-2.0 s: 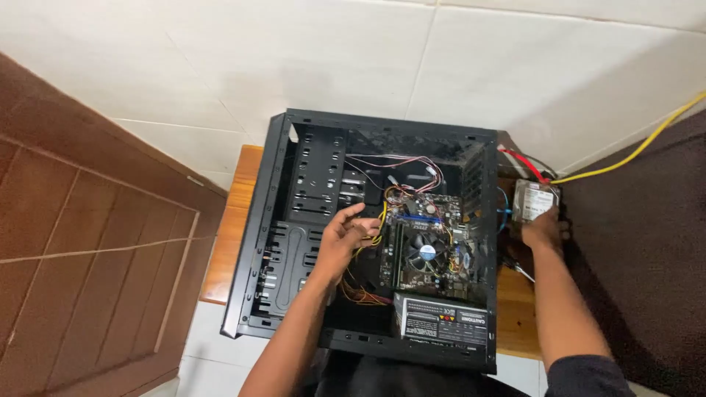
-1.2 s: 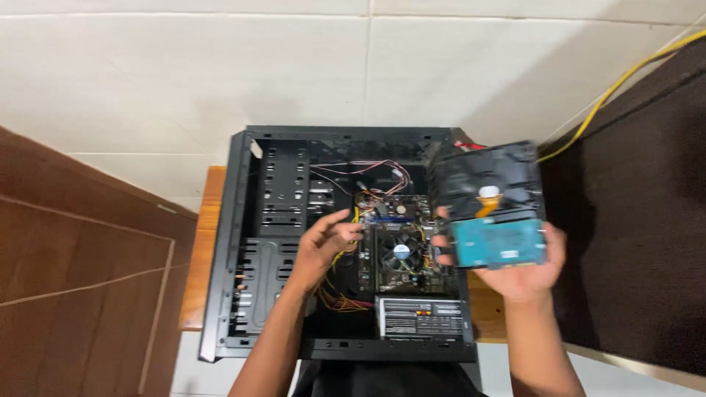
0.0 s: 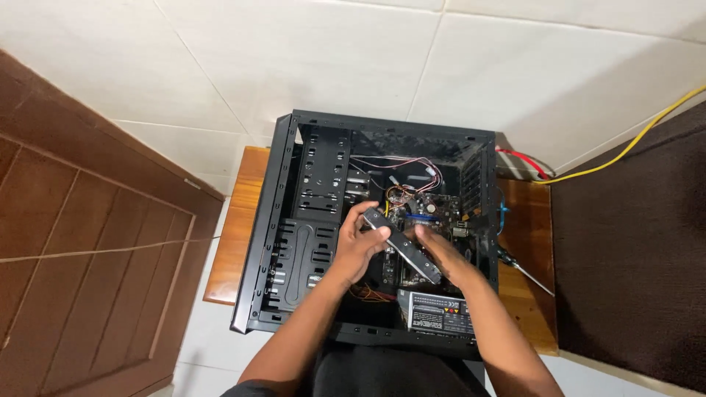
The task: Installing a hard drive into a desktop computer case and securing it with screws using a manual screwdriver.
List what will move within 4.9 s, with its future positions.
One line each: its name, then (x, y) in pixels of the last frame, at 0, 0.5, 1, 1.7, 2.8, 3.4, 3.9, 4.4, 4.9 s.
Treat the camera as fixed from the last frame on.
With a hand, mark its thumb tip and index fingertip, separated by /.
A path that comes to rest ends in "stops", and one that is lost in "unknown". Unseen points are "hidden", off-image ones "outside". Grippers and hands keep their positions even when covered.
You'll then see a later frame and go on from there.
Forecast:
3.5-inch hard drive: (402, 245) (404, 187) (416, 162) (412, 151) (380, 166) (367, 165) (357, 161) hidden hidden
left hand: (388, 229)/(377, 205) (385, 180)/(359, 167) (402, 215)/(397, 190) (409, 193)/(390, 174) (420, 205)/(409, 195) (333, 179)/(347, 161) (336, 178)/(321, 153) (348, 191)/(346, 162) (364, 197)/(360, 156)
right hand: (416, 233)/(399, 236) (419, 203)/(425, 181) (430, 173)/(432, 160) (427, 160)/(428, 148) (389, 175)/(388, 163) (376, 173)/(371, 159) (366, 162)/(354, 155) (357, 161)/(354, 160) (363, 156)/(356, 159)

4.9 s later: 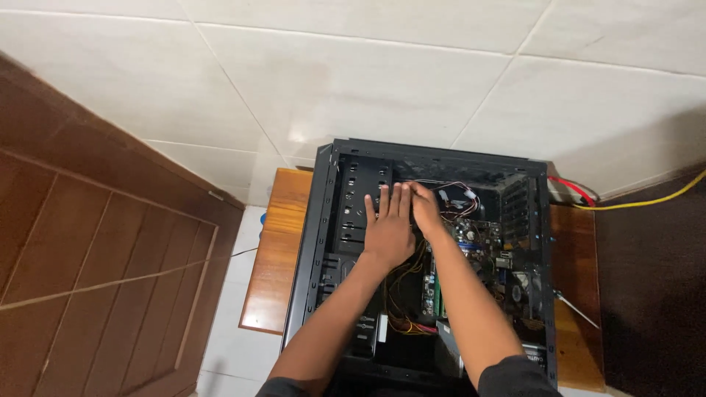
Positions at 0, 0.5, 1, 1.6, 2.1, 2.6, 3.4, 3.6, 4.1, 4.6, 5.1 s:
green-handled screwdriver: (566, 302) (566, 302) (566, 302) (566, 302) (566, 302) (566, 302) (566, 302) (566, 302) (572, 296) (562, 306) (648, 281)
right hand: (403, 186)/(395, 187) (403, 187)/(398, 190) (415, 192)/(406, 184) (412, 190)/(403, 188) (414, 190)/(407, 188) (414, 191)/(408, 189) (443, 194)/(448, 179) (583, 216)/(583, 210) (565, 294)/(562, 266) (548, 287)/(544, 287) (584, 269)/(619, 270)

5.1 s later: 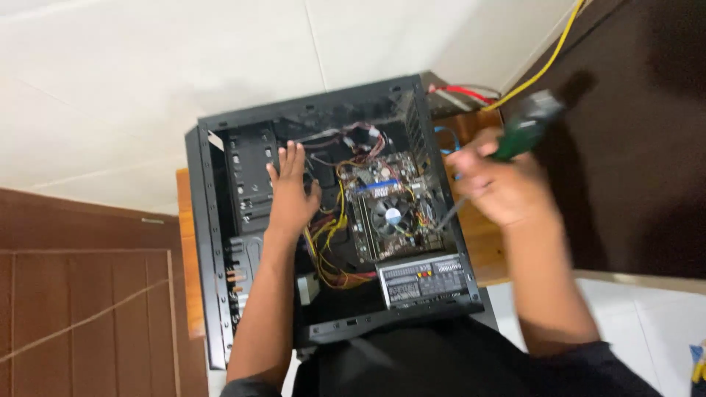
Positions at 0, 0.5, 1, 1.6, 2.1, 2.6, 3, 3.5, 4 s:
green-handled screwdriver: (503, 154) (375, 182) (393, 148) (383, 145) (383, 145) (376, 146) (368, 146) (356, 146) (363, 137)
small silver screw: hidden (346, 184) (302, 166) (307, 165) (307, 167) (305, 165) (297, 165) (283, 161) (296, 143)
left hand: (313, 184)/(300, 146) (346, 189)/(348, 175) (303, 170)/(300, 156) (307, 171)/(303, 160) (307, 172)/(302, 160) (304, 169)/(300, 159) (297, 169)/(292, 158) (283, 163)/(272, 146) (305, 175)/(298, 147)
right hand: (455, 165)/(482, 154) (352, 185)/(369, 178) (417, 130)/(395, 140) (416, 134)/(397, 135) (416, 134)/(395, 136) (412, 133)/(388, 136) (418, 131)/(404, 128) (402, 139)/(399, 132) (414, 130)/(409, 131)

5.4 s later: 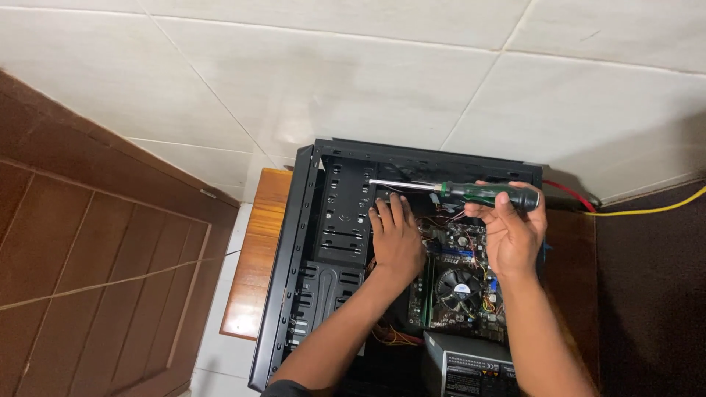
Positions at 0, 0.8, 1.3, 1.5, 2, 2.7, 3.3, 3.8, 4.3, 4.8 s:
green-handled screwdriver: (455, 192) (450, 194) (410, 176) (386, 176) (379, 174) (326, 140) (317, 144) (321, 151) (326, 139) (325, 141)
small silver screw: (371, 182) (367, 186) (345, 182) (328, 186) (328, 186) hidden hidden hidden hidden hidden
left hand: (417, 235)/(404, 200) (411, 229)/(401, 199) (410, 226)/(401, 199) (410, 223)/(400, 199) (412, 226)/(400, 201) (411, 227)/(401, 201) (409, 221)/(399, 199) stops
right hand: (504, 197)/(511, 185) (495, 199)/(505, 187) (431, 178)/(448, 157) (403, 177)/(419, 158) (391, 178)/(407, 158) (324, 158)/(308, 136) (307, 164)/(313, 129) (315, 158)/(312, 138) (316, 132)/(317, 114) (312, 149)/(333, 130)

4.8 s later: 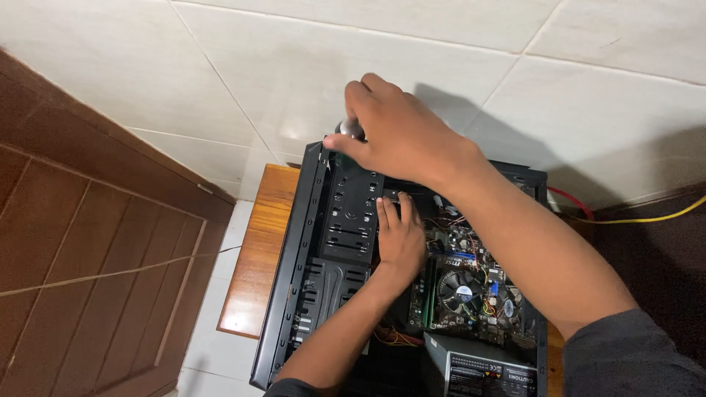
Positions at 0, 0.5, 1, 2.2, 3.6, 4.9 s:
green-handled screwdriver: (347, 135) (342, 153) (343, 136) (353, 140) stops
right hand: (334, 142)/(356, 124) (353, 159)/(337, 152) (326, 146)/(349, 122) (350, 147)/(356, 131) (356, 158)/(345, 136) (328, 150)/(341, 130)

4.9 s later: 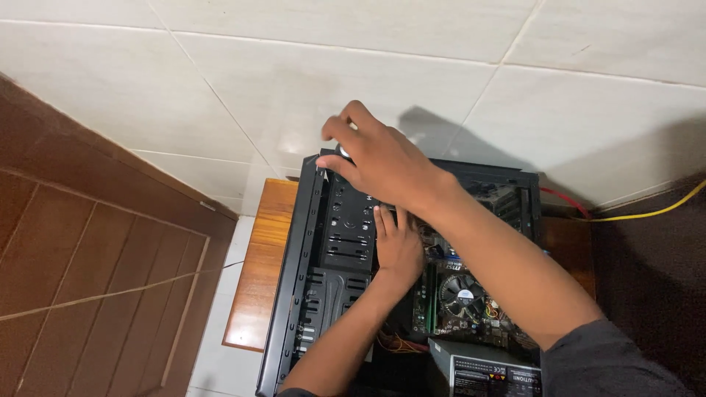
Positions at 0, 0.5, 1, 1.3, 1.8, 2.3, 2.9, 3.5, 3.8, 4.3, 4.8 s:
right hand: (322, 162)/(332, 142) (335, 168)/(328, 151) (343, 159)/(326, 153) (329, 168)/(334, 145) (340, 163)/(325, 142) (328, 163)/(344, 137) (342, 173)/(336, 154) (338, 164)/(327, 150) (331, 167)/(337, 144) (321, 156)/(340, 134) (334, 164)/(327, 146)

